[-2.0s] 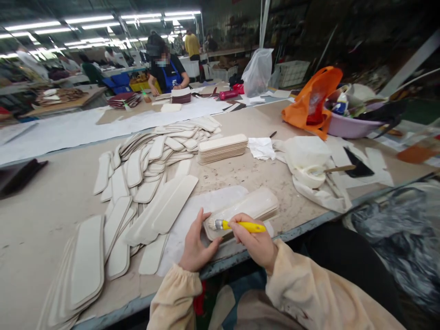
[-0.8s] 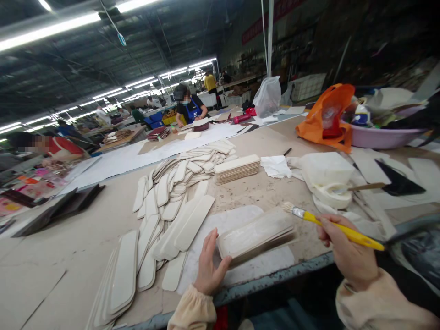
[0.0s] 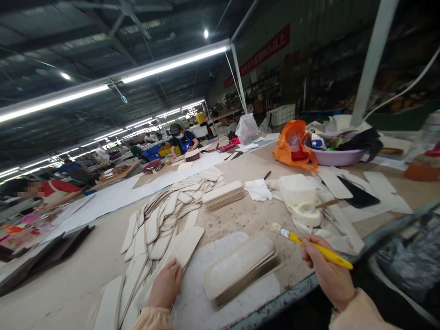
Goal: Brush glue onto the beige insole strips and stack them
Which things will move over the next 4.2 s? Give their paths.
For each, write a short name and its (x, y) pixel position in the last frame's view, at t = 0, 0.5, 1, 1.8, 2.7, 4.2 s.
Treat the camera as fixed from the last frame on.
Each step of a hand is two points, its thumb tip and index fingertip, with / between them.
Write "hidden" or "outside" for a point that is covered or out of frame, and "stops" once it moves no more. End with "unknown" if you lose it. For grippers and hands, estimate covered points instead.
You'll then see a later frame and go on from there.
yellow-handled glue brush: (309, 245) (293, 233) (281, 241) (265, 230) (275, 236) (292, 218)
cream insole strip: (183, 254) (182, 256) (252, 294) (237, 264) (239, 265) (280, 283)
left hand: (181, 268)/(184, 270) (170, 275)/(171, 271) (226, 311)/(225, 297) (215, 275)/(209, 268) (215, 275)/(210, 270) (270, 281)/(268, 283)
right hand: (305, 242)/(301, 243) (287, 237)/(283, 233) (270, 247)/(278, 243) (258, 235)/(259, 232) (266, 243)/(270, 239) (279, 227)/(287, 220)

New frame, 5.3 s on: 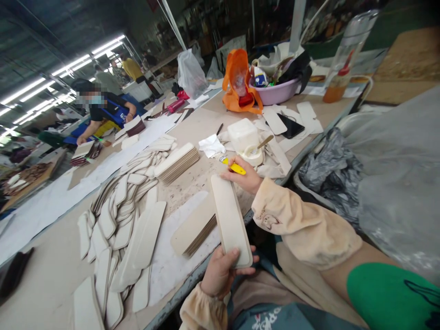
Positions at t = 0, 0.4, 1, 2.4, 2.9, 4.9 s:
yellow-handled glue brush: (232, 166) (229, 170) (232, 171) (229, 179) (277, 147) (244, 169)
left hand: (240, 248)/(246, 243) (238, 247)/(244, 245) (231, 247)/(242, 243) (70, 318)/(63, 322) (185, 251)/(170, 233) (185, 253)/(162, 235)
right hand: (222, 176)/(230, 168) (220, 185)/(229, 173) (221, 180)/(231, 173) (226, 176)/(225, 177) (273, 142)/(270, 145) (241, 163)/(240, 171)

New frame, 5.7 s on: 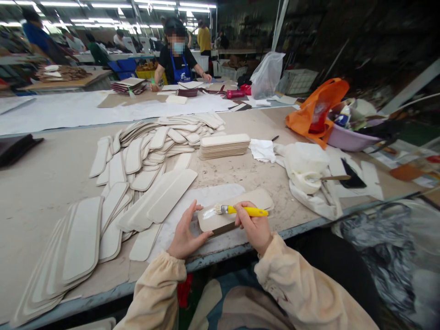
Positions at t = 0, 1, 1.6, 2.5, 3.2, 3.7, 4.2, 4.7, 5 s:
yellow-handled glue brush: (236, 211) (231, 210) (261, 208) (250, 210) (234, 213) (281, 201) (320, 200) (327, 203) (327, 198)
cream insole strip: (173, 195) (173, 195) (173, 195) (173, 195) (173, 195) (173, 195) (173, 195) (173, 192) (171, 182)
left hand: (209, 232)/(195, 201) (209, 232)/(196, 201) (210, 231)/(197, 201) (209, 229)/(199, 202) (209, 230)/(198, 202) (208, 229)/(199, 203) (188, 212)/(180, 198) (174, 204)/(168, 201) (156, 195)/(158, 195)
right hand: (238, 207)/(235, 211) (231, 202)/(228, 211) (258, 200)/(258, 217) (248, 204)/(245, 211) (232, 208)/(228, 216) (278, 194)/(276, 209) (316, 193)/(308, 195) (325, 195)/(314, 195) (324, 195)/(316, 190)

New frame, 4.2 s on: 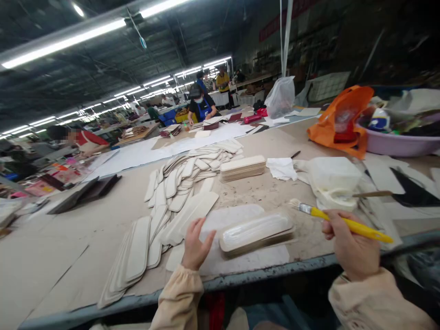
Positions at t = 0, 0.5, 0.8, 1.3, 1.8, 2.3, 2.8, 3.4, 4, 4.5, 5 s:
yellow-handled glue brush: (338, 221) (348, 224) (345, 219) (305, 203) (297, 202) (290, 208) (288, 208) (264, 231) (292, 214) (298, 211) (309, 209)
cream insole strip: (199, 212) (199, 212) (197, 203) (261, 236) (257, 223) (254, 228) (252, 230) (254, 230) (254, 228) (254, 225) (259, 222)
left hand: (210, 230)/(204, 217) (200, 222)/(196, 219) (186, 214)/(187, 214) (243, 236)/(245, 241) (230, 225)/(225, 219) (228, 234)/(223, 225) (227, 233)/(223, 229) (226, 232)/(221, 229) (227, 232)/(221, 226) (231, 225)/(226, 219) (231, 214)/(228, 210)
right hand: (330, 212)/(326, 215) (341, 215)/(333, 216) (340, 215)/(334, 209) (289, 210)/(299, 203) (284, 206)/(293, 203) (278, 214)/(284, 209) (280, 215)/(282, 209) (258, 239)/(260, 236) (284, 220)/(285, 216) (287, 217)/(291, 213) unknown

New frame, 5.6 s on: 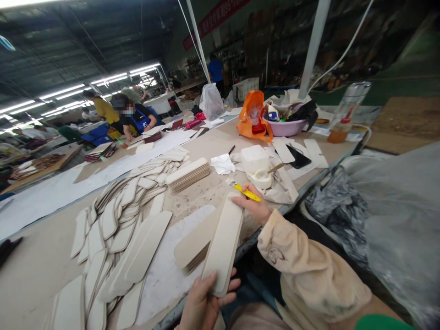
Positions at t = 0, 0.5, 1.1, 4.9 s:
left hand: (219, 273)/(225, 261) (221, 273)/(233, 267) (232, 280)/(238, 274) unknown

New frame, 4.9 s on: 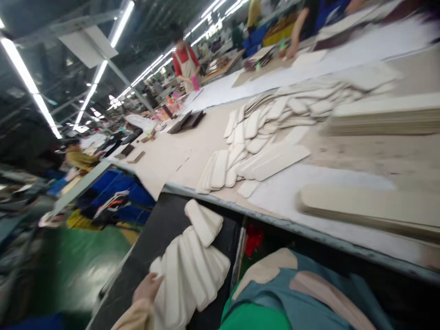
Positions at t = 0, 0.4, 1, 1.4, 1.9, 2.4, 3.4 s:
yellow-handled glue brush: hidden hidden (379, 191) (349, 188) outside outside outside

